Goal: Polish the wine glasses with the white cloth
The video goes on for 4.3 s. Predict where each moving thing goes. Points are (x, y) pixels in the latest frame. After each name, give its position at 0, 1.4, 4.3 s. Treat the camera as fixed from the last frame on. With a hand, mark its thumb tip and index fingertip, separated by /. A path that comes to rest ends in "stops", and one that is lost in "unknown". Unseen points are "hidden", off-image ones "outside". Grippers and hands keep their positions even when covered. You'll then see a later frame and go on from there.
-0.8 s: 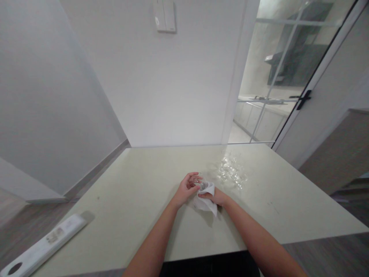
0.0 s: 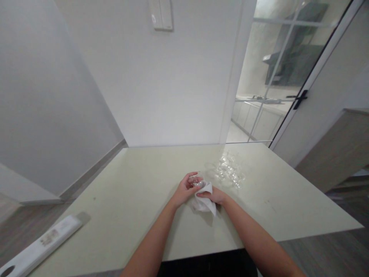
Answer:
white cloth: (205, 200) (202, 190) hidden
left hand: (200, 187)/(198, 174) (200, 187)/(194, 170) (209, 179)/(207, 168)
right hand: (197, 196)/(194, 191) (202, 182)/(200, 179) unknown

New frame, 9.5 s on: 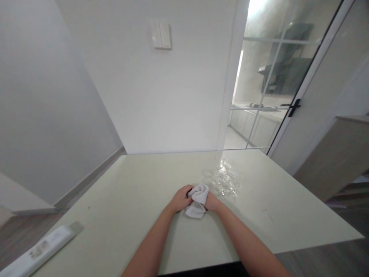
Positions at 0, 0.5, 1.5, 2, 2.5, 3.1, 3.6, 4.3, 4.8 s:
white cloth: (198, 201) (198, 201) (200, 201) (202, 205) (203, 208) (197, 202) stops
clear glass cluster: (223, 175) (223, 175) (223, 175) (222, 173) (223, 174) (200, 162) (163, 175) (164, 176) (172, 173)
left hand: (195, 198)/(197, 193) (195, 198)/(197, 193) (221, 164)/(222, 160) (224, 162)/(230, 156) (223, 167)/(229, 160) (197, 157)/(198, 156) (162, 166)/(163, 165) (160, 168)/(166, 164) (176, 166)/(178, 156)

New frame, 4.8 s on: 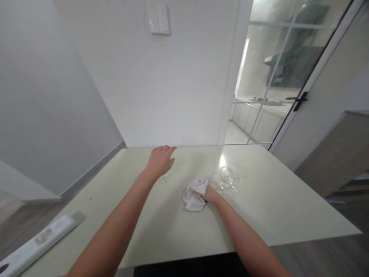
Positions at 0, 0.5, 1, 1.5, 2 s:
white cloth: (196, 195) (200, 206) (200, 205) (195, 195) (196, 195)
clear glass cluster: (228, 180) (228, 180) (228, 181) (209, 173) (163, 200)
left hand: (175, 160)/(178, 150) (230, 170)/(241, 172) (231, 171)/(232, 173) (205, 163)/(207, 165) (154, 194)/(156, 196)
right hand: (195, 192)/(190, 192) (195, 192)/(192, 181) (194, 192)/(188, 189) (194, 193)/(190, 195) (193, 191)/(189, 192)

